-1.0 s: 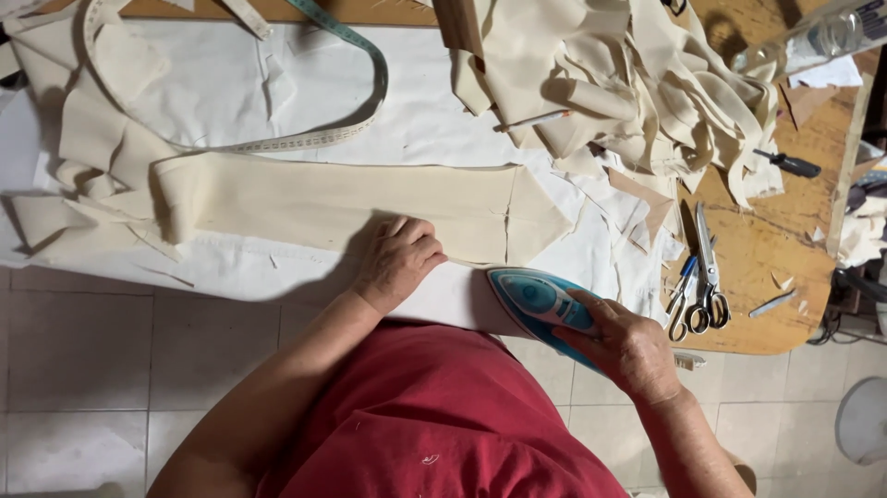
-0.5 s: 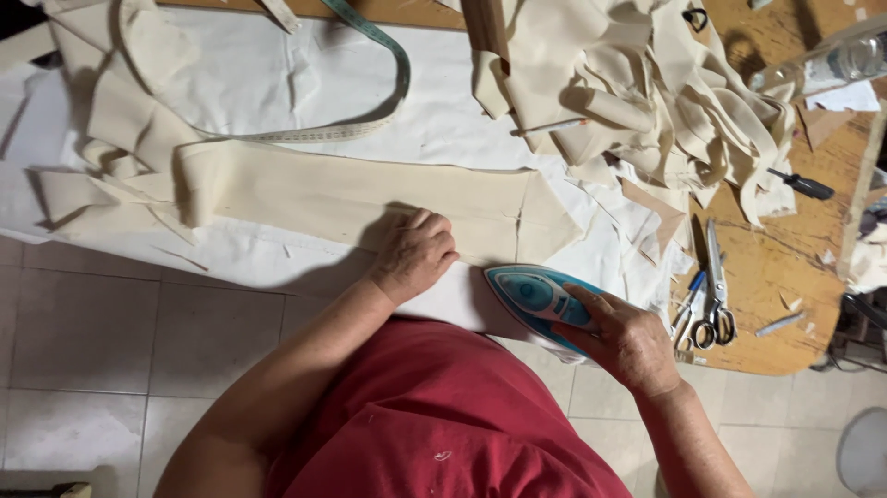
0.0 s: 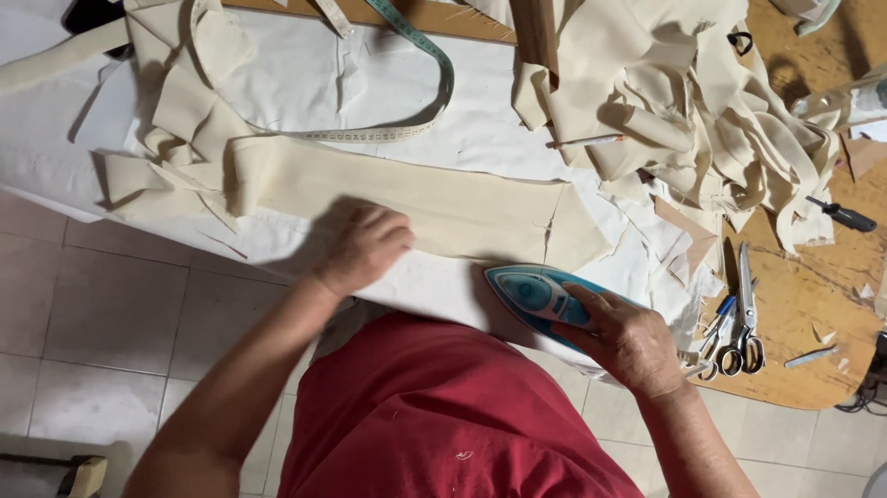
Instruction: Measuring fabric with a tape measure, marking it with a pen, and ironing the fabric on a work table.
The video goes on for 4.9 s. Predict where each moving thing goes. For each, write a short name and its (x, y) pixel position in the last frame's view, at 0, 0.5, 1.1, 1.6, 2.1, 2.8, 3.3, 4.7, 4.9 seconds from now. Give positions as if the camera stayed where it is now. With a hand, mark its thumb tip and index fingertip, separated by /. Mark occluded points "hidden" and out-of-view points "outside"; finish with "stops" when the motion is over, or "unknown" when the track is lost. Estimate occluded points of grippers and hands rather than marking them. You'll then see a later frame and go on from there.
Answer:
blue and white clothes iron: (549, 307) (523, 298) (494, 286) (451, 274) (408, 258) (386, 262) (362, 252) (249, 210) (302, 232)
cream tie-shaped fabric piece: (423, 208) (428, 208) (431, 207) (436, 202) (438, 202) (429, 200) (429, 201) (414, 193) (403, 187)
left hand: (413, 243)/(407, 244) (378, 230)/(371, 229) (377, 224)/(365, 225) (375, 223)/(361, 228) (342, 220)/(339, 214) (257, 199)/(244, 190) (260, 190)/(250, 190) (152, 140)/(141, 146) (103, 138)/(90, 146)
right hand: (565, 329)/(570, 286) (544, 318)/(546, 275) (517, 304)/(519, 259) (478, 291)/(483, 246) (441, 278)/(447, 233) (429, 287)/(433, 235) (410, 273)/(416, 223) (288, 226)/(301, 179) (329, 241)/(358, 200)

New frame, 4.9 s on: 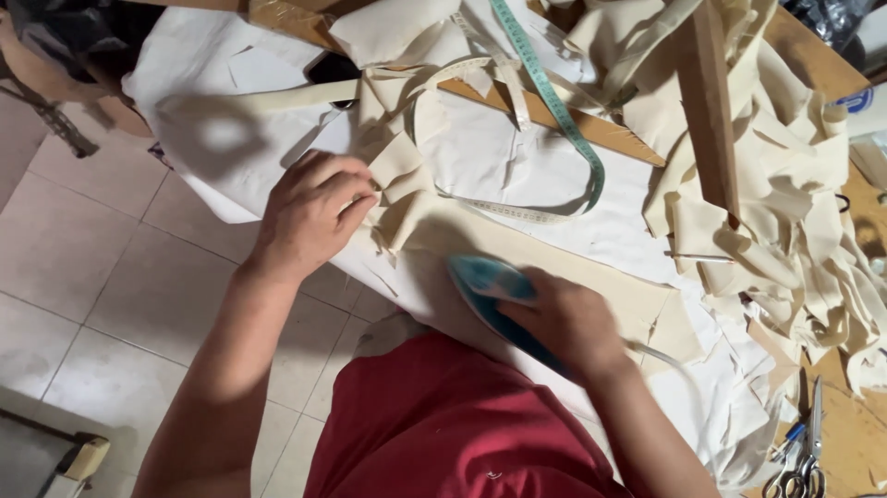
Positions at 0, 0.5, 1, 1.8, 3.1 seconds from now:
blue and white clothes iron: (506, 302) outside outside outside outside
cream tie-shaped fabric piece: (543, 266) (522, 275) (522, 275) (522, 275) (540, 271)
left hand: (374, 194)/(365, 198) (506, 337)/(502, 338) (515, 365)/(519, 370) (561, 375)/(571, 365) (522, 268)/(512, 266)
right hand: (506, 309)/(527, 276) outside outside (698, 428)/(718, 421) (657, 343)/(666, 342)

